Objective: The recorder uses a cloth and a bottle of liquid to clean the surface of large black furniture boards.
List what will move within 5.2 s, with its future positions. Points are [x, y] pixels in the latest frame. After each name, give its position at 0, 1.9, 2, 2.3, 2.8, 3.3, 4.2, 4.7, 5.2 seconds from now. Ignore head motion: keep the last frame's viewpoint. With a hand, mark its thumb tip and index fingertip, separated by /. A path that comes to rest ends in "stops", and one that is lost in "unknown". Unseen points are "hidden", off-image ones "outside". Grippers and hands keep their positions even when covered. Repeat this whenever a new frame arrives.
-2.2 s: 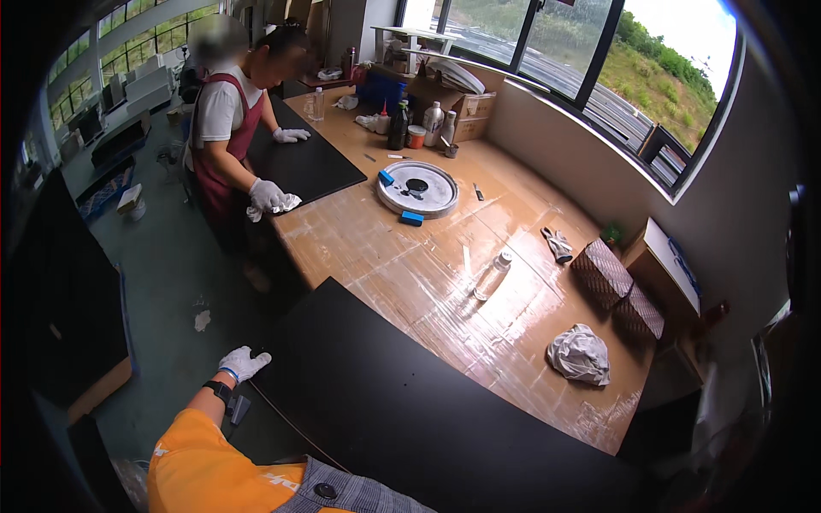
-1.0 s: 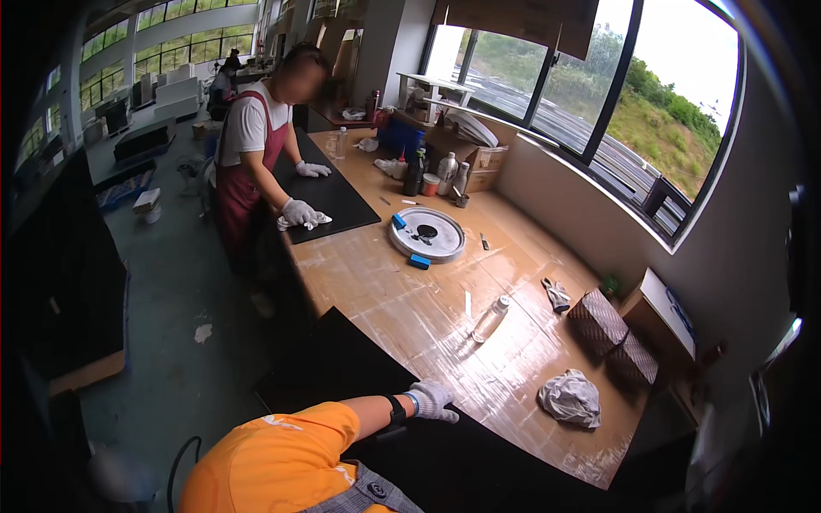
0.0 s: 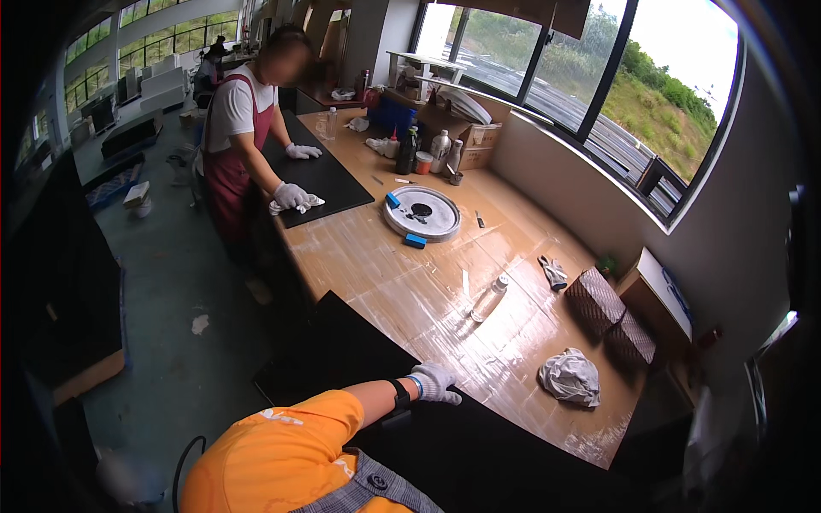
large black board with cutout: [430, 439] [118, 465] [114, 466] [91, 431] [78, 368] hidden hidden hidden hidden
left hand: [458, 401]/[448, 383] [107, 445]/[105, 430] [102, 443]/[99, 428] [80, 405]/[80, 399] [63, 330]/[66, 334] unknown

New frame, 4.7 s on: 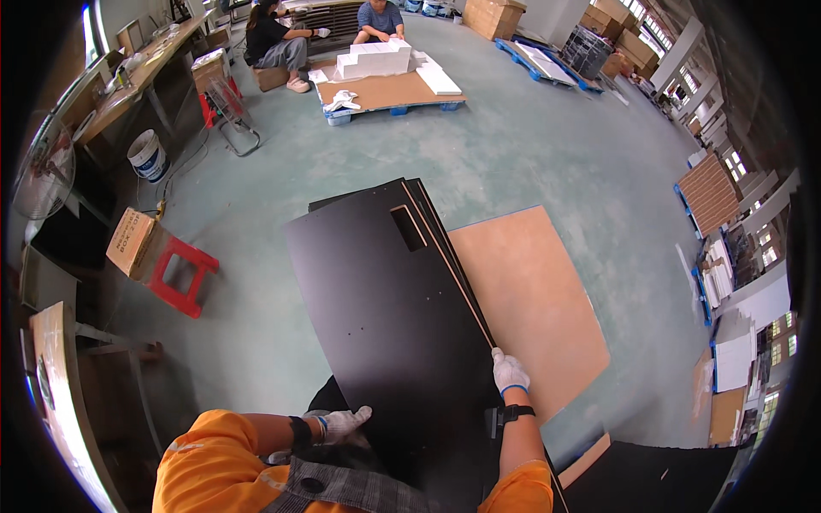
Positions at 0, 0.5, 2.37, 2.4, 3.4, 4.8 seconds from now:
large black board with cutout: [423, 378] [413, 361] [409, 362] [409, 362] [416, 390] [418, 345]
left hand: [374, 410]/[365, 432] [359, 391]/[345, 407] [352, 390]/[347, 376] [350, 391]/[346, 375] [337, 357]/[334, 358] [353, 369]/[348, 375]
right hand: [497, 348]/[502, 363] [483, 339]/[487, 355] [490, 364]/[496, 365] [490, 364]/[496, 365] [485, 359]/[486, 361] [479, 396]/[508, 381]

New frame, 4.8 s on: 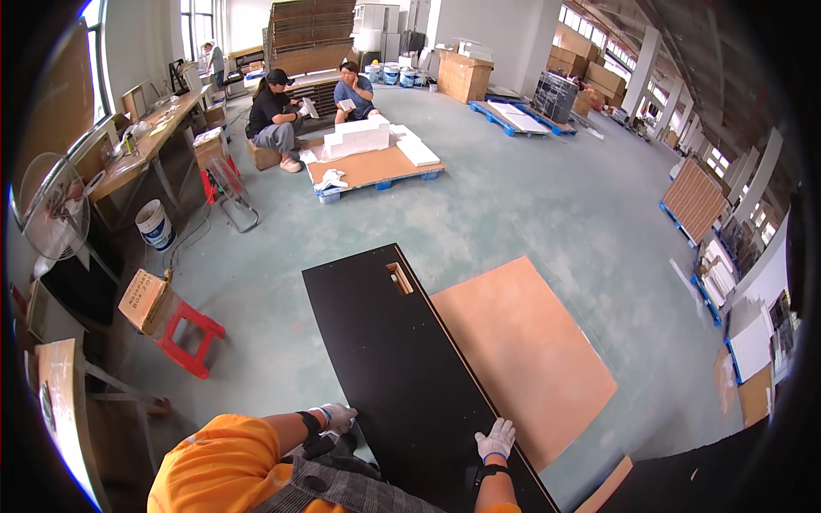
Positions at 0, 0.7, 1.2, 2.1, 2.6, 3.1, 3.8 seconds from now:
large black board with cutout: [417, 398] [451, 416] stops
left hand: [355, 418]/[350, 424] [304, 388]/[303, 387] [301, 384]/[302, 389] [338, 455]/[334, 454] outside outside unknown
right hand: [477, 436]/[504, 420] [461, 492]/[470, 490] outside outside outside outside unknown

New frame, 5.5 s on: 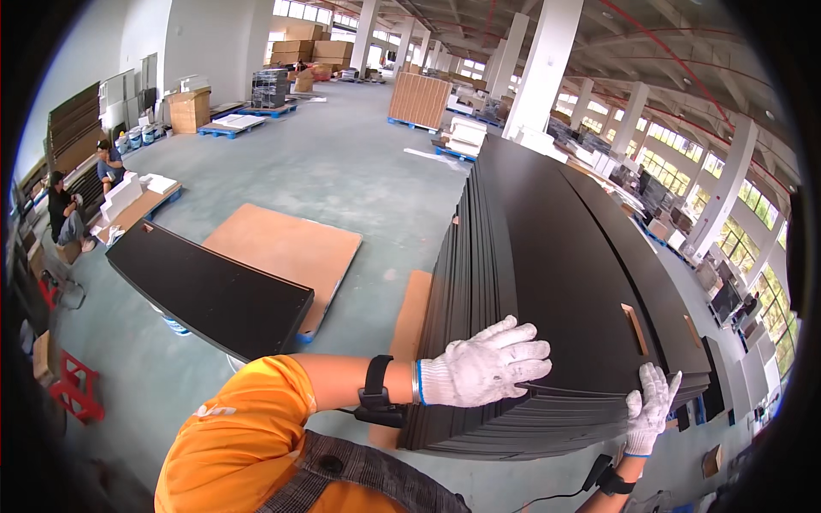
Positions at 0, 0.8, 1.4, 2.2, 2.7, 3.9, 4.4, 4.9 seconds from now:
large black board with cutout: [552, 244] [552, 244] [552, 244] [549, 248] [557, 273] [578, 315] [572, 305] [577, 344]
left hand: [515, 397]/[547, 363] [511, 385]/[543, 351] [494, 375]/[536, 356] [531, 314]/[523, 321] [541, 385]/[525, 394] [513, 314]/[525, 317] [521, 317]/[532, 326] [506, 319]/[516, 332]
right hand: [634, 390]/[649, 369] [520, 390]/[554, 349] [673, 401]/[673, 394] [655, 403]/[652, 399] [609, 446]/[565, 445] unknown

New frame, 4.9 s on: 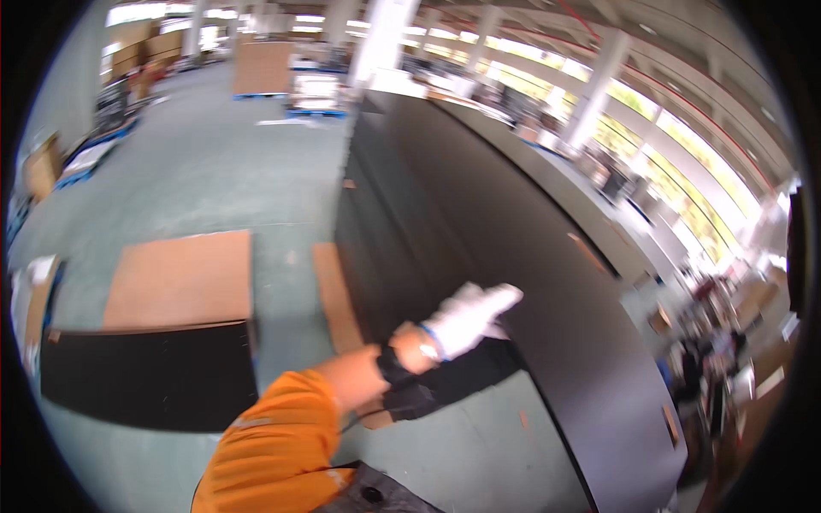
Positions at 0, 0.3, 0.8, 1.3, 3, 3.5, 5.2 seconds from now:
large black board with cutout: [532, 276] [561, 314] [601, 330] [597, 325] outside hidden hidden
left hand: [507, 292]/[511, 297] [461, 231]/[467, 237] [450, 215]/[458, 214] [452, 212]/[458, 208] unknown

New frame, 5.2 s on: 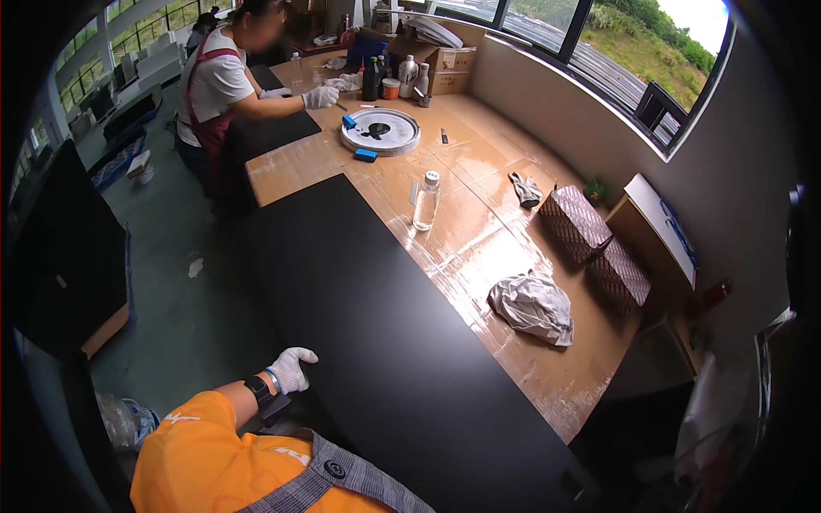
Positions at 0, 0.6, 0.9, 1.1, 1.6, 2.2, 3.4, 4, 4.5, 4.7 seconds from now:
large black board with cutout: [404, 353] [418, 360] [413, 339] [393, 318] stops
crumpled white cloth: [532, 308] [532, 308] [532, 308] [529, 300] [546, 298] [417, 351] [343, 204] [343, 246] [275, 235] [319, 278]
left hand: [315, 357]/[318, 357] [324, 354]/[329, 352] [329, 355]/[334, 357] [322, 362]/[319, 368] [236, 360]/[240, 364] [233, 283]/[236, 287] [258, 242]/[261, 233] [252, 244]/[262, 243] [231, 237]/[236, 240] [229, 238]/[235, 241]
right hand: outside [584, 505]/outside [587, 375]/[607, 368] [543, 318]/[571, 305] [563, 311]/[565, 305] [423, 344]/[456, 342] [336, 207]/[357, 196] [346, 267]/[364, 250] [274, 253]/[283, 231] [339, 292]/[359, 280]

